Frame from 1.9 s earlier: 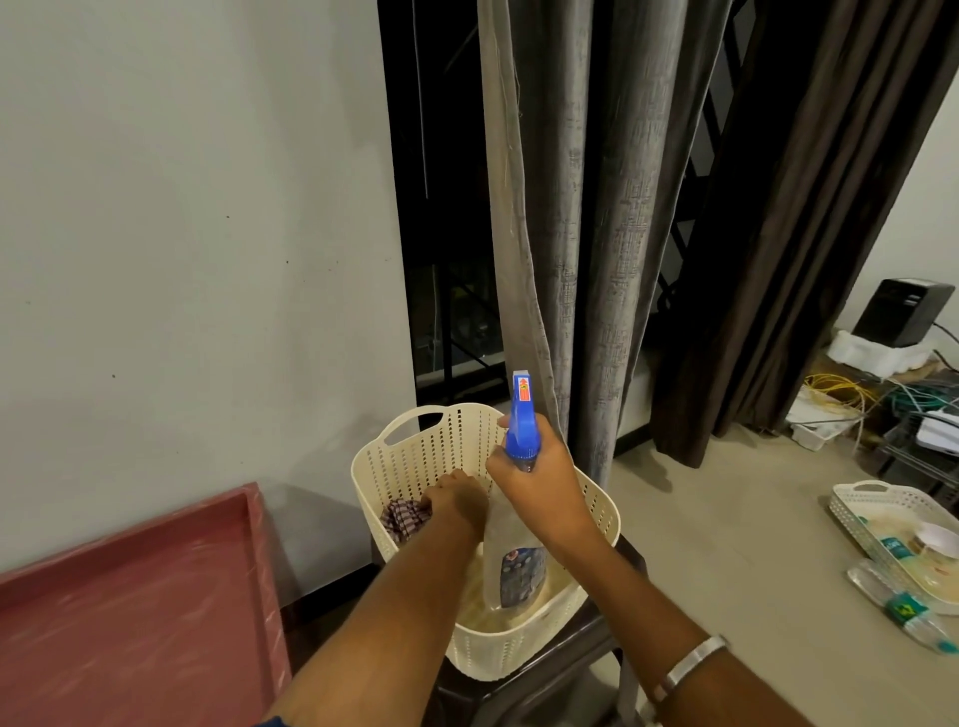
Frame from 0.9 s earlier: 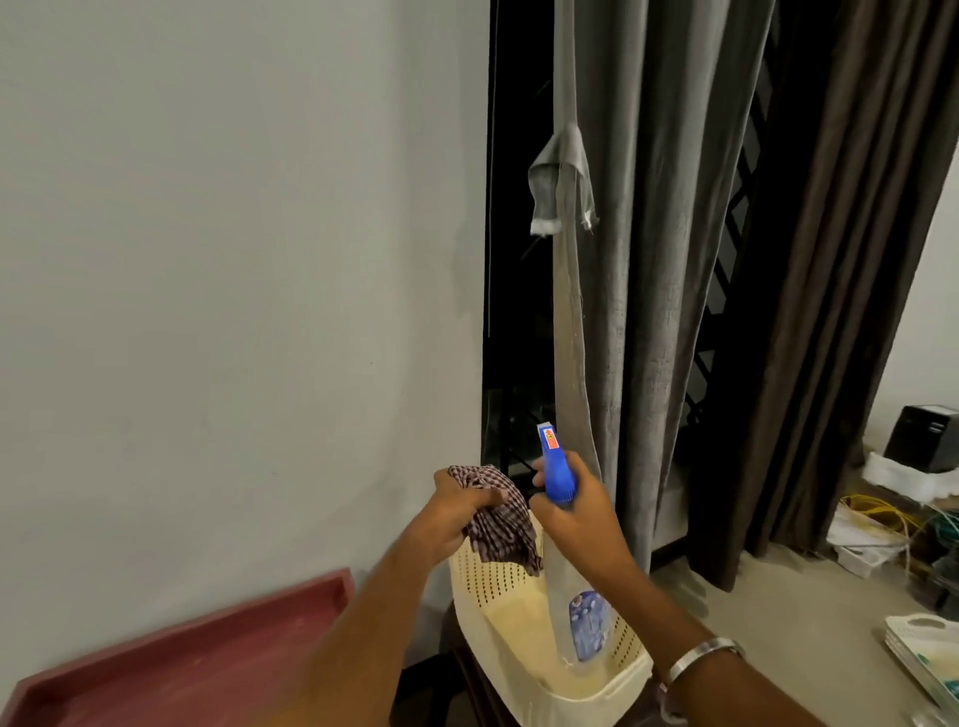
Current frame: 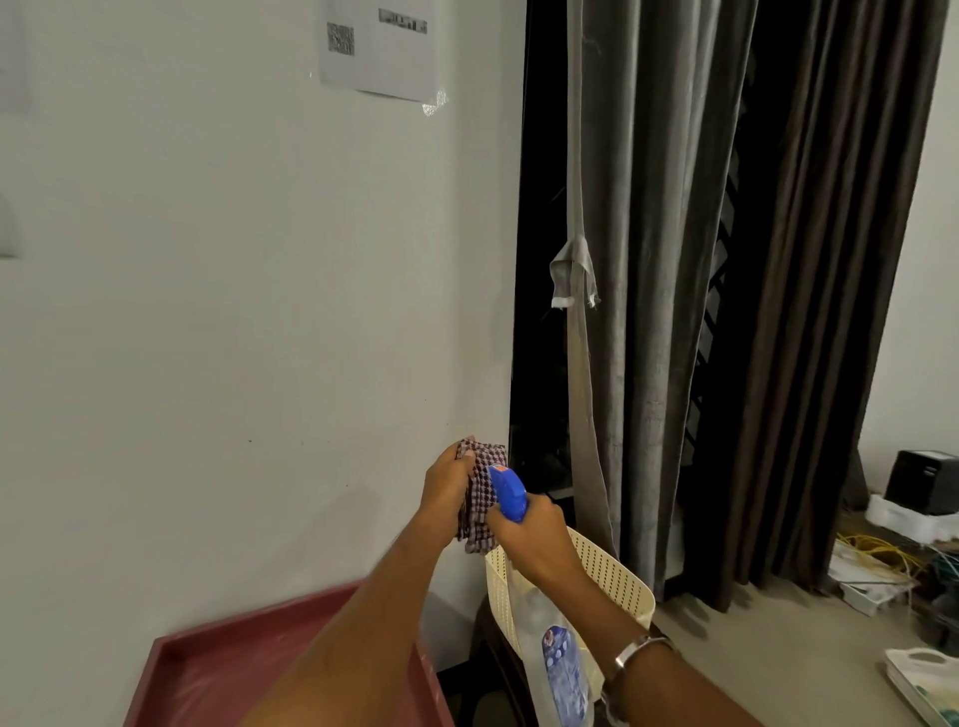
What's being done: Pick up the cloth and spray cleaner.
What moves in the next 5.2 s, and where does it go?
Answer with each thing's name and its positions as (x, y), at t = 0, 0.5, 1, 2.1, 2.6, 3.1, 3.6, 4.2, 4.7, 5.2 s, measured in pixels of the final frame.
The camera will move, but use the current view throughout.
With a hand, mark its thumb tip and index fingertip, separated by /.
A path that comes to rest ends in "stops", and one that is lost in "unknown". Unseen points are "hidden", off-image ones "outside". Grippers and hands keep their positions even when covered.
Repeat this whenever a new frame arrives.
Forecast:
checkered cloth: (479, 495) (482, 490) (471, 482) (470, 481) (467, 478) (465, 475) (473, 489) (473, 488) (493, 488) (536, 483)
clear spray bottle with blue nozzle: (545, 616) (559, 618) (550, 632) (549, 658) (563, 669) (555, 679) (540, 633) (562, 627) (579, 613) (589, 523)
left hand: (465, 454)/(470, 453) (462, 450)/(469, 446) (452, 445)/(461, 440) (448, 445)/(459, 435) (444, 440)/(452, 435) (444, 437)/(452, 431) (453, 448)/(461, 440) (455, 450)/(460, 441) (473, 450)/(480, 440) (521, 452)/(524, 441)
right hand: (489, 513)/(496, 518) (502, 506)/(510, 509) (486, 526)/(496, 529) (485, 546)/(497, 555) (499, 557)/(510, 566) (490, 566)/(500, 574) (492, 509)/(502, 516) (509, 509)/(520, 517) (527, 505)/(537, 513) (566, 445)/(572, 450)

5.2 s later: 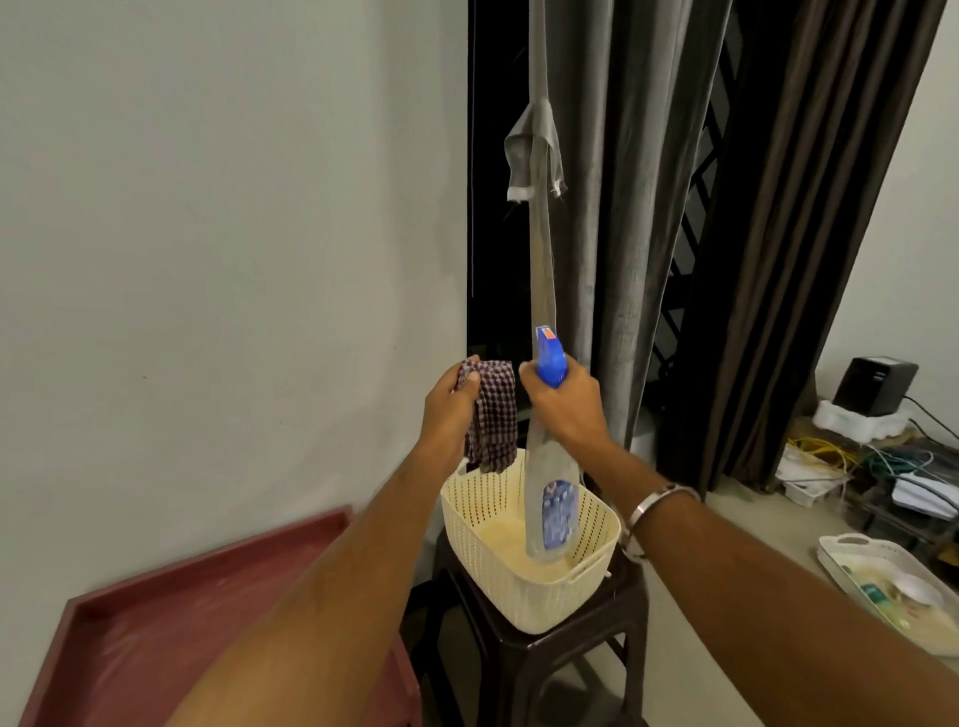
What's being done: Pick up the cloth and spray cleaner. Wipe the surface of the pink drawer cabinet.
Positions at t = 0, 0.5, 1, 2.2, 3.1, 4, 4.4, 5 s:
checkered cloth: (491, 414) (523, 456) (534, 484) (491, 453) (328, 531) (374, 620) (371, 624) (364, 599)
clear spray bottle with blue nozzle: (551, 460) (558, 503) (567, 524) (570, 537) stops
left hand: (473, 378)/(476, 365) (510, 422)/(508, 410) (520, 452)/(515, 440) (462, 404)/(468, 389) (287, 474)/(301, 464) outside outside/(218, 719) outside/(205, 700)
right hand: (525, 369)/(532, 374) (535, 428)/(549, 426) (544, 459)/(557, 456) (492, 440)/(516, 409) (311, 515)/(334, 478) (385, 644)/(376, 612) (373, 649)/(376, 617) (373, 612)/(371, 572)

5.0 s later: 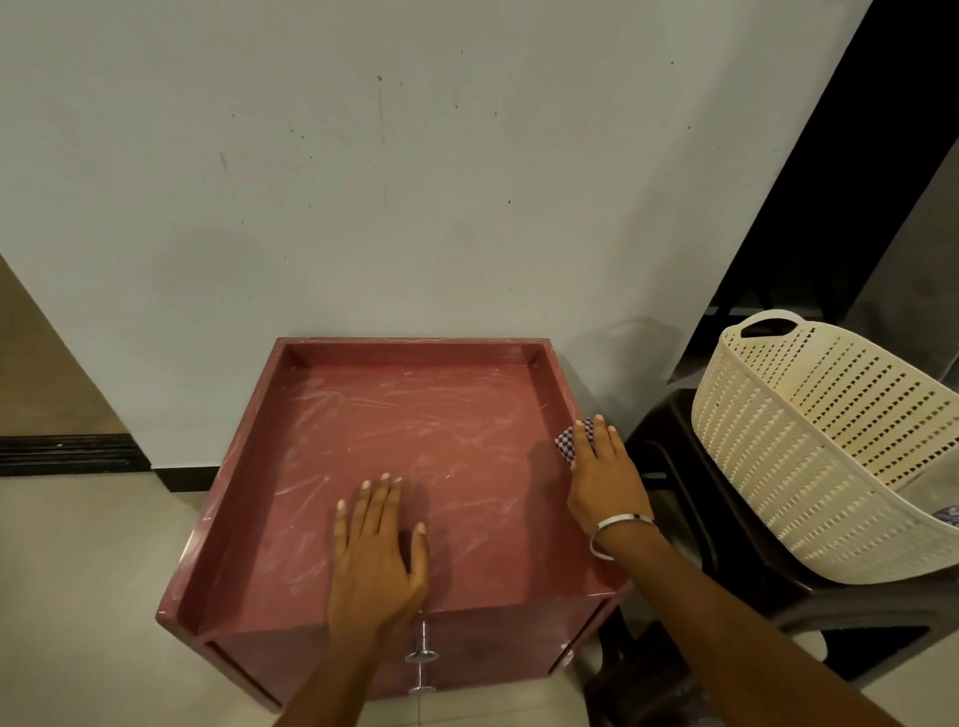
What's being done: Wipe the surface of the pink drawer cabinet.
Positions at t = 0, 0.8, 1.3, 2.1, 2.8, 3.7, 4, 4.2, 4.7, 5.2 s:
checkered cloth: (572, 444) (576, 435) (564, 410) (548, 373) (547, 371) (541, 354) (535, 341) (516, 341) (446, 344) (437, 343)
left hand: (420, 529)/(397, 478) (406, 535)/(393, 489) (402, 533)/(392, 488) (407, 534)/(398, 487) (408, 529)/(394, 484) (411, 534)/(400, 486) (412, 535)/(400, 488) (412, 535)/(401, 489) (410, 535)/(402, 489) (344, 547)/(343, 495)
right hand: (583, 462)/(585, 416) (577, 450)/(578, 416) (566, 426)/(568, 396) (551, 388)/(555, 364) (550, 378)/(553, 355) (545, 360)/(546, 341) (538, 347)/(540, 333) (523, 350)/(521, 334) (460, 346)/(454, 331) (446, 356)/(443, 335)

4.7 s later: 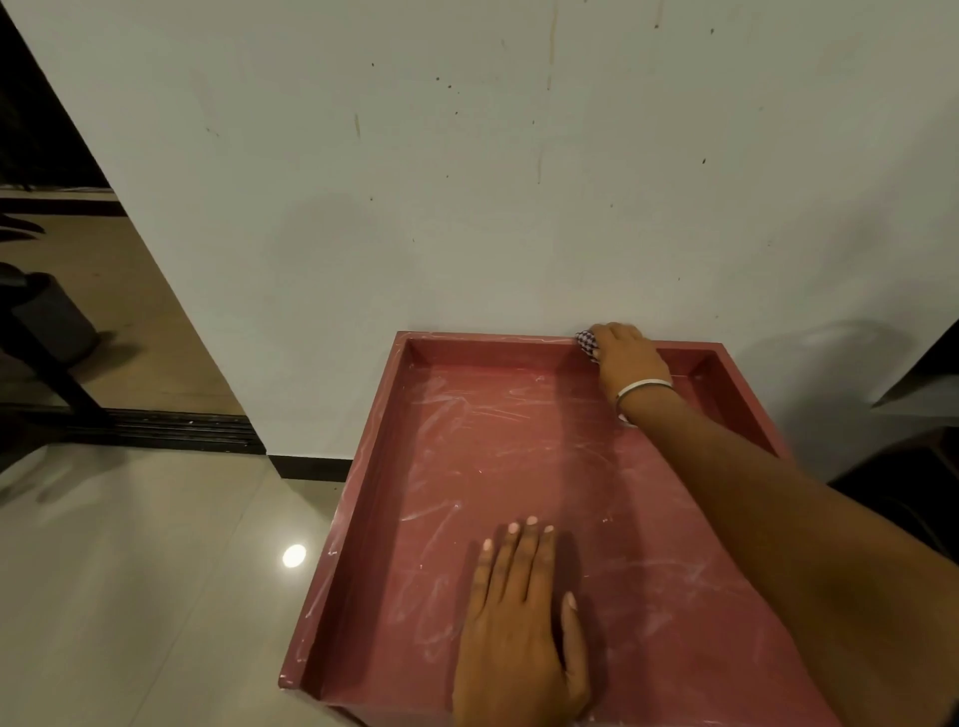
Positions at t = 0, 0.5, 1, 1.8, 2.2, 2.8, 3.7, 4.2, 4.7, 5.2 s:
checkered cloth: (589, 346) (578, 344) (529, 344) (420, 343) (386, 353) (381, 365) (359, 432) (328, 548) (334, 536) (311, 647)
left hand: (571, 604)/(555, 536) (487, 609)/(482, 537) (461, 604)/(451, 536) (470, 607)/(458, 540) (471, 608)/(459, 539) (470, 607)/(462, 537) (465, 602)/(457, 537) (467, 636)/(471, 612) (465, 630)/(467, 606) outside/(464, 648)
right hand: (609, 349)/(599, 331) (590, 361)/(585, 335) (547, 354)/(539, 332) (432, 361)/(423, 325) (406, 359)/(387, 335) (406, 380)/(381, 345) (388, 439)/(351, 401) (358, 557)/(302, 520) (360, 544)/(309, 513) (351, 656)/(273, 634)

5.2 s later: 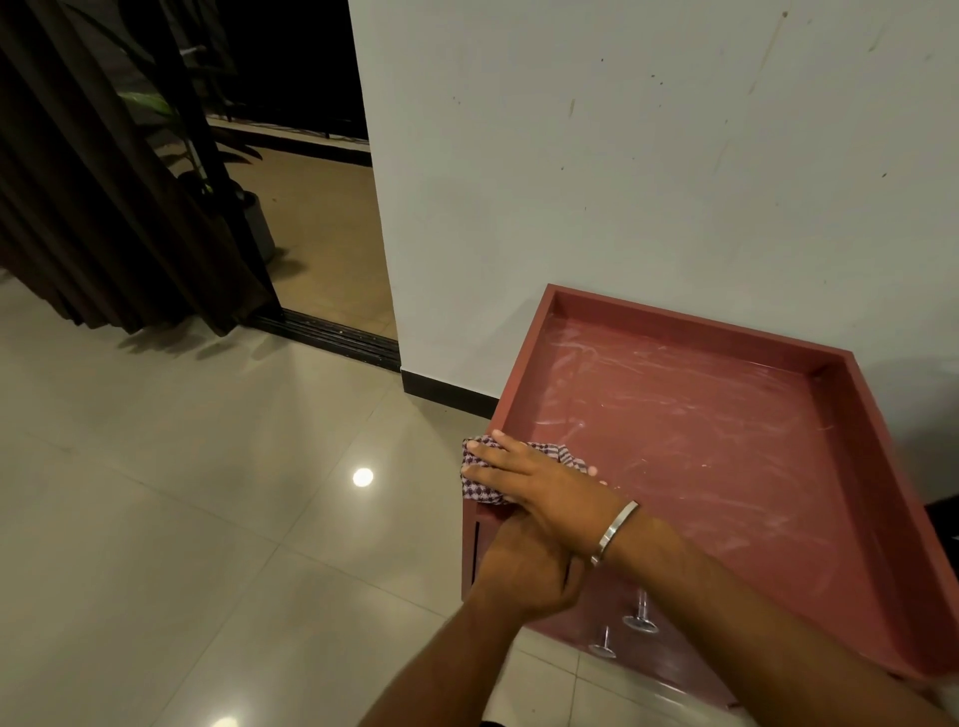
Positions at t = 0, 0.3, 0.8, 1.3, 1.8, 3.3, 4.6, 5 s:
checkered cloth: (487, 472) (491, 456) (567, 409) (552, 450) (548, 433) (554, 388) (567, 343) (569, 335)
left hand: (587, 554)/(587, 508) (593, 533)/(597, 510) (555, 437)/(556, 429) (529, 414)/(519, 365) (530, 403)/(522, 363) (537, 389)/(529, 348) (547, 374)/(538, 338) (548, 366)/(541, 330)
right hand: (512, 486)/(465, 456) (525, 466)/(476, 430) (557, 447)/(550, 402) (543, 440)/(537, 415) (505, 461)/(527, 412) (520, 404)/(542, 368) (538, 350)/(550, 333) (548, 338)/(556, 323)

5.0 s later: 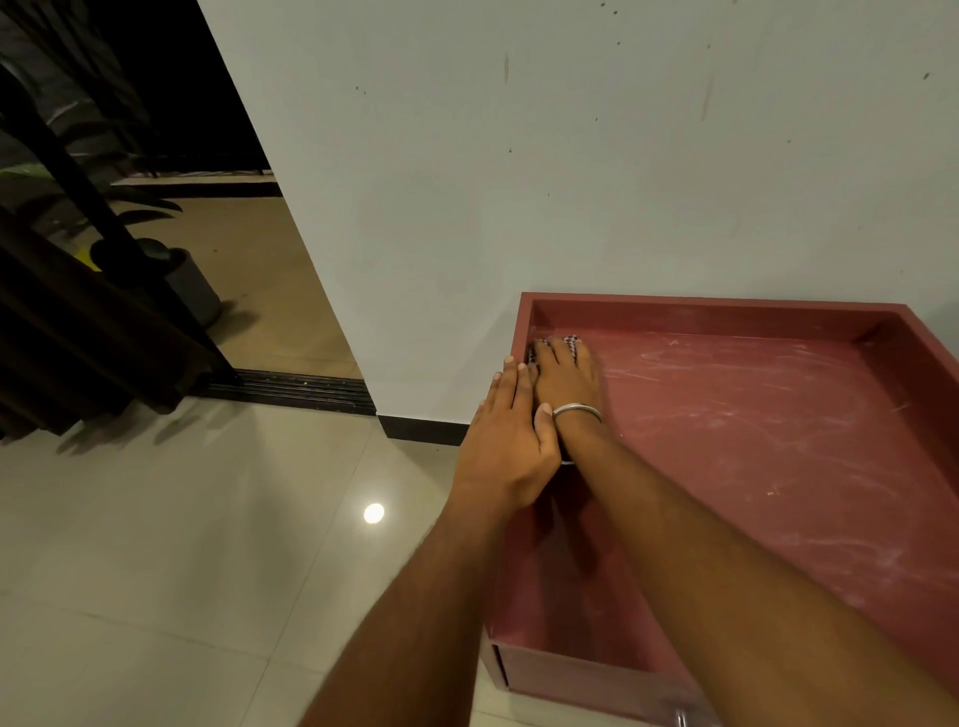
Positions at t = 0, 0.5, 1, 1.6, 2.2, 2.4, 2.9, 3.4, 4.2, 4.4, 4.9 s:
checkered cloth: (560, 351) (555, 336) (566, 331) (565, 347) (581, 375) (604, 380) (608, 406) (625, 440) (606, 463) (578, 472) (597, 498)
left hand: (544, 405)/(526, 358) (545, 396)/(526, 350) (546, 392)/(526, 345) (546, 390)/(525, 342) (545, 401)/(524, 349) (547, 411)/(521, 357) (544, 436)/(518, 375) (541, 466)/(513, 397) (546, 479)/(514, 407) (547, 485)/(514, 411) (548, 505)/(511, 426)
right hand: (536, 360)/(541, 338) (537, 343)/(540, 327) (537, 338)/(537, 333) (545, 352)/(554, 329) (564, 385)/(571, 354) (589, 386)/(600, 355) (591, 417)/(603, 380) (612, 450)/(633, 404) (579, 476)/(607, 427) (554, 491)/(575, 438) (573, 514)/(602, 457)

